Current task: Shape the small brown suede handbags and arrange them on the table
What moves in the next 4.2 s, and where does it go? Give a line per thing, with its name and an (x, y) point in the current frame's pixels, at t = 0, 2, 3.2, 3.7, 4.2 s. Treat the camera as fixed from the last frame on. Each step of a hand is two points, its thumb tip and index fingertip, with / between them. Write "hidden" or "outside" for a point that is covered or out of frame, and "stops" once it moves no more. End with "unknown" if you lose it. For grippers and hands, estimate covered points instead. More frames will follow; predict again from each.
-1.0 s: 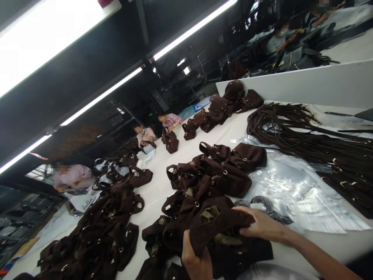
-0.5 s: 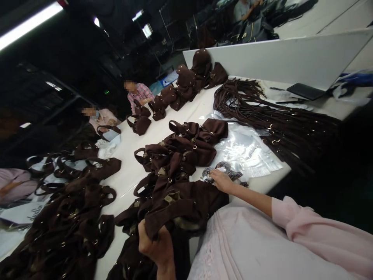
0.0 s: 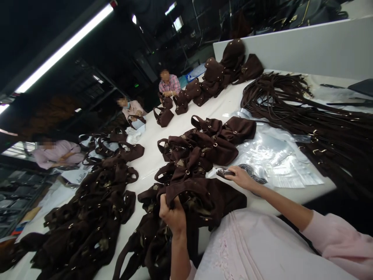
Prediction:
small brown suede handbag: (201, 201) (272, 195) (220, 158) (222, 165) (222, 165)
small brown suede handbag: hidden (201, 208) (213, 210) (206, 220) (202, 217)
left hand: (175, 193)/(175, 201) (254, 203)/(257, 197) (208, 229)/(209, 236) (196, 239)/(197, 239) (192, 234)/(191, 231)
right hand: (227, 175)/(226, 175) (273, 214)/(260, 212) (221, 170)/(218, 169) unknown

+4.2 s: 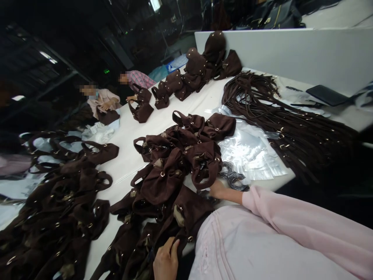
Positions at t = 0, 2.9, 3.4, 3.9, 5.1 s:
small brown suede handbag: (185, 218) (254, 83) (210, 156) (174, 193) (187, 201)
coiled strap in clear plastic: hidden hidden (286, 155) (233, 170) (178, 201)

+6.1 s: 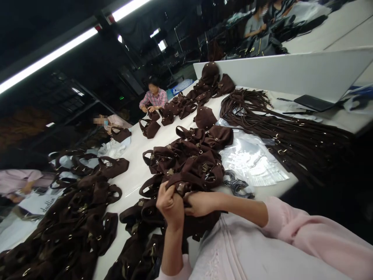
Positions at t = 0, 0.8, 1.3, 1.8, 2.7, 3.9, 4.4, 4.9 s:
small brown suede handbag: (192, 202) (190, 198) (188, 189) (197, 154) (198, 155) hidden hidden hidden
small brown suede handbag: (205, 117) (205, 117) (205, 117) (205, 117) (207, 125) (202, 182) (199, 182) (202, 196)
left hand: (173, 192)/(180, 184) (175, 195)/(183, 192) (179, 187)/(185, 191) (189, 144)/(192, 132) (192, 155)/(192, 149) (208, 173)/(176, 166) (196, 182)/(187, 171) (182, 190)/(184, 176)
right hand: (183, 213)/(178, 212) (203, 209)/(201, 180) (200, 192)/(201, 187) (191, 156)/(190, 153) (204, 116)/(204, 112) (220, 172)/(221, 168) (209, 183)/(210, 168) (223, 165)/(219, 161)

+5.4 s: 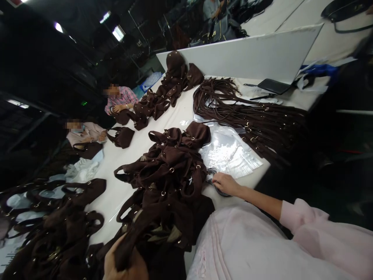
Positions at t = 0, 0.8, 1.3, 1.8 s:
small brown suede handbag: (160, 229) (138, 268) outside outside
coiled strap in clear plastic: (213, 177) (193, 203) hidden hidden
left hand: (128, 241)/(127, 236) (137, 223)/(134, 220) (182, 248)/(189, 231) (137, 238)/(132, 224)
right hand: (215, 184)/(213, 184) (199, 210)/(187, 191) unknown

